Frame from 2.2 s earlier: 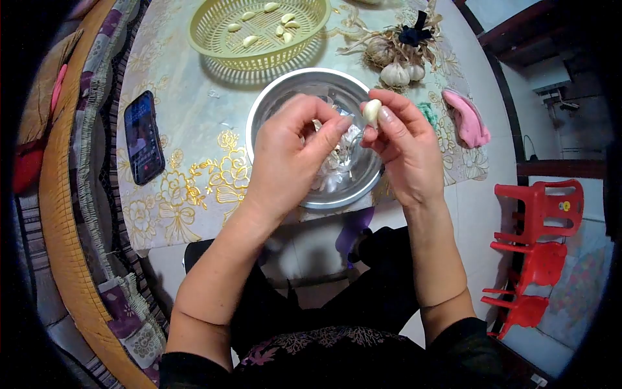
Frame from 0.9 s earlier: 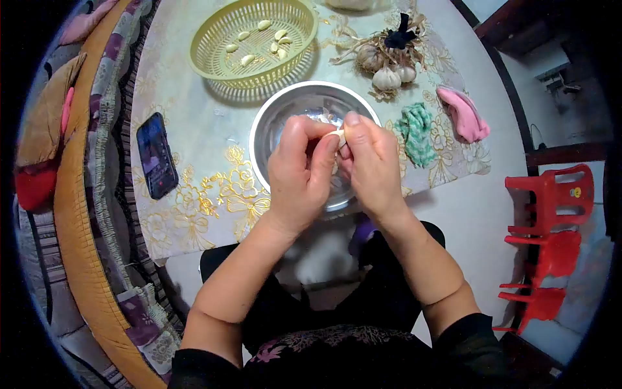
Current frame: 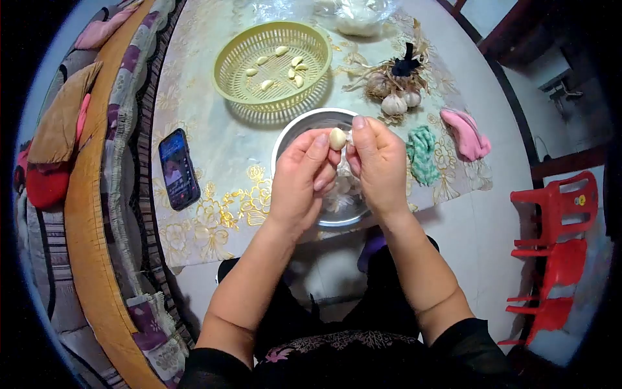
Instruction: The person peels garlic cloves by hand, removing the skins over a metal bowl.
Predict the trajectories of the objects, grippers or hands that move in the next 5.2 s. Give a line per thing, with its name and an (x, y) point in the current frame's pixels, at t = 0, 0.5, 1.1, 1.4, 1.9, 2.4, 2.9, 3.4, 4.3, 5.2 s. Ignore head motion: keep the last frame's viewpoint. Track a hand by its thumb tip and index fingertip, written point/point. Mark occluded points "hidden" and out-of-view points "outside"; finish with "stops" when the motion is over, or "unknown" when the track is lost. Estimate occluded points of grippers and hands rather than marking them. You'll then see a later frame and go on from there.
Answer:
plump garlic clove: (337, 138) (321, 129) (336, 139) (346, 135) (347, 129) (322, 55) (238, 79) stops
slender garlic clove: hidden hidden hidden hidden hidden hidden (318, 150) (330, 138) (343, 153) (349, 145)
left hand: (322, 136)/(337, 137) (302, 131)/(322, 132) (322, 135)/(326, 137) (332, 143)/(323, 129) (298, 128)/(300, 114) (338, 160)/(331, 135) (328, 146)/(328, 138) (330, 145)/(325, 128) (334, 151)/(338, 143) (334, 143)/(339, 144)
right hand: (357, 119)/(349, 149) (358, 128)/(356, 160) (341, 146)/(341, 132) (343, 139)/(339, 134) (341, 134)/(324, 132) (304, 62)/(307, 57) (345, 129)/(340, 131) (346, 137)/(344, 134) (360, 146)/(350, 147) (364, 141)/(353, 142)

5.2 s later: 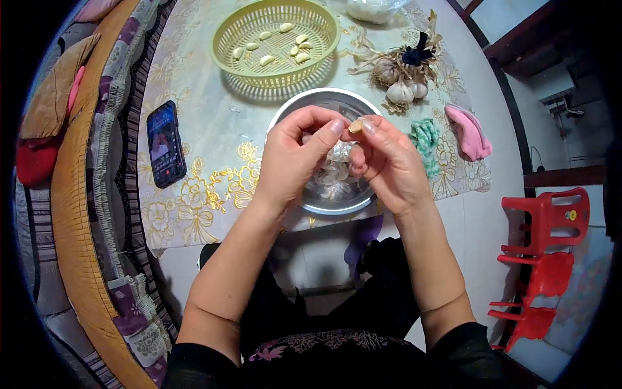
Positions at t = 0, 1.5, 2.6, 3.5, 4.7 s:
slender garlic clove: (356, 126) (343, 130) (351, 135) (360, 125) (347, 135)
left hand: (340, 123)/(344, 124) (336, 133)/(337, 142) (342, 138)/(335, 131) (338, 132)/(342, 125) (343, 131)/(335, 136)
right hand: (373, 124)/(360, 125) (350, 135)/(344, 126) (360, 142)/(350, 138) (368, 129)/(355, 129) (350, 140)/(348, 129)

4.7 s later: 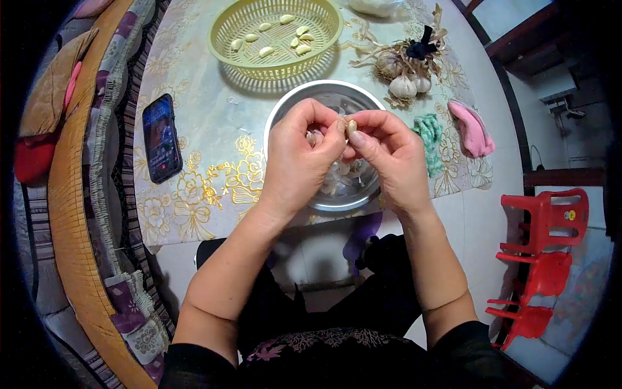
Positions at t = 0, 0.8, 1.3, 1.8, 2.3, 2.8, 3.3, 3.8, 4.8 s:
slender garlic clove: (351, 128) (347, 133) (375, 115) (370, 118) (359, 138) (366, 125) (366, 127) (365, 134) (360, 128)
left hand: (346, 124)/(338, 129) (337, 135)/(330, 135) (340, 123)/(339, 127) (344, 127)/(340, 122) (348, 135)/(342, 126) (360, 144)/(351, 136) (347, 130)/(346, 121) (359, 143)/(354, 133) (350, 131)/(348, 126)
right hand: (354, 134)/(351, 122) (354, 141)/(353, 129) (382, 117)/(370, 108) (378, 119)/(358, 107) (366, 140)/(348, 129) (374, 122)/(354, 120) (378, 124)/(363, 123) (374, 128)/(363, 131) (370, 132)/(366, 123)

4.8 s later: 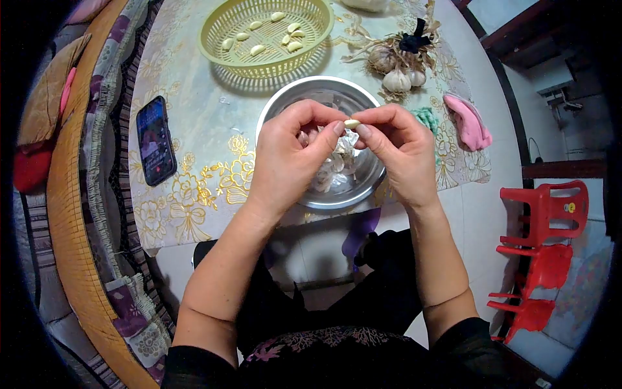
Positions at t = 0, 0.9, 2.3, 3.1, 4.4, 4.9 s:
slender garlic clove: (352, 124) (344, 125) (352, 127) (330, 106) (307, 34) (307, 34)
brownish unpeeled garlic clove: hidden hidden hidden hidden (326, 133) (358, 118)
left hand: (341, 127)/(339, 122) (333, 124)/(331, 125) (346, 128)/(343, 123) (318, 104)/(337, 116) (293, 87)/(345, 85) (332, 111)/(336, 118)
right hand: (362, 128)/(358, 118) (352, 129)/(349, 121) (366, 122)/(356, 141) (368, 117)/(359, 140) (327, 142)/(328, 119) (370, 108)/(360, 115)

